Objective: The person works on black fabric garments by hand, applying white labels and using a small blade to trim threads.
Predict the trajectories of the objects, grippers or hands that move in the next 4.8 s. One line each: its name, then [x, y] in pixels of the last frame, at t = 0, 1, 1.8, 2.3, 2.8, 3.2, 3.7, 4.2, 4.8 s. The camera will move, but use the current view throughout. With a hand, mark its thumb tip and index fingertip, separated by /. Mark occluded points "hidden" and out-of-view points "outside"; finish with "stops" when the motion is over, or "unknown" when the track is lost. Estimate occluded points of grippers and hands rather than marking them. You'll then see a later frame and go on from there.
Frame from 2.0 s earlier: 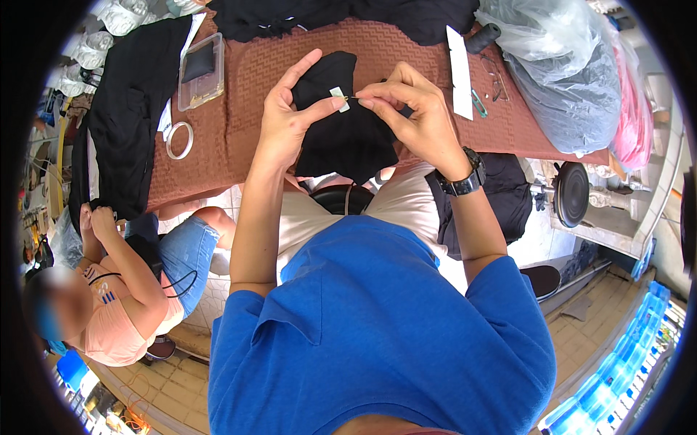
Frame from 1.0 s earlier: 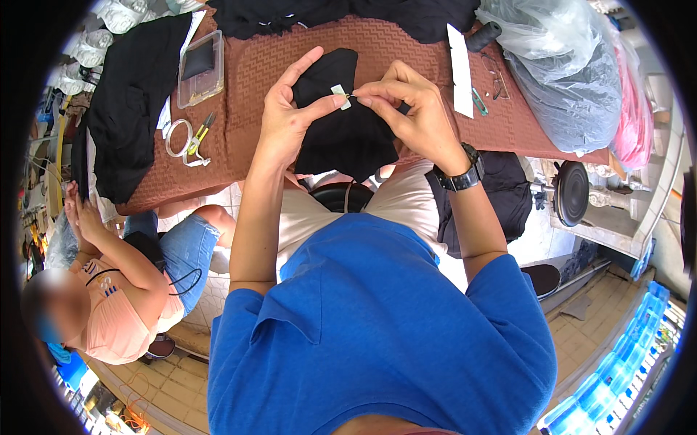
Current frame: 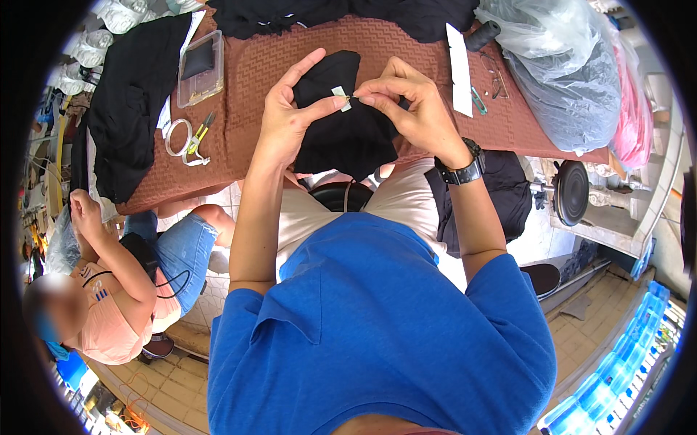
sewing needle: [352, 96] [353, 95] hidden hidden [345, 92] [345, 93] [346, 92] [369, 74] [353, 78]
left hand: [346, 105]/[329, 55] [343, 103]/[327, 55] [336, 100]/[318, 56] [334, 98]/[313, 55] [335, 97]/[314, 50] [336, 97]/[314, 50] [338, 97]/[316, 49] [334, 90]/[307, 45] [321, 80]/[284, 48]
right hand: [368, 99]/[359, 93] [361, 97]/[358, 91] [441, 65]/[438, 54] [411, 129]/[411, 119] [356, 103]/[352, 91] [358, 104]/[350, 90] [358, 103]/[351, 90] [366, 94]/[366, 84] [297, 221]/[300, 215]

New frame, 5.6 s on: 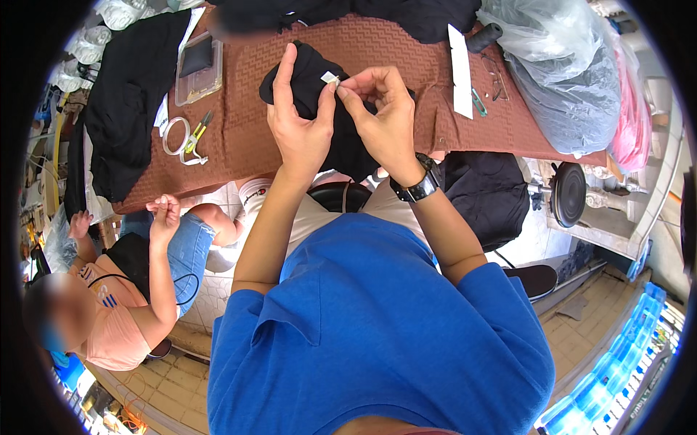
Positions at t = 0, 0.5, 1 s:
right hand: [344, 91]/[357, 80] [346, 87]/[367, 74] [348, 85]/[370, 72]

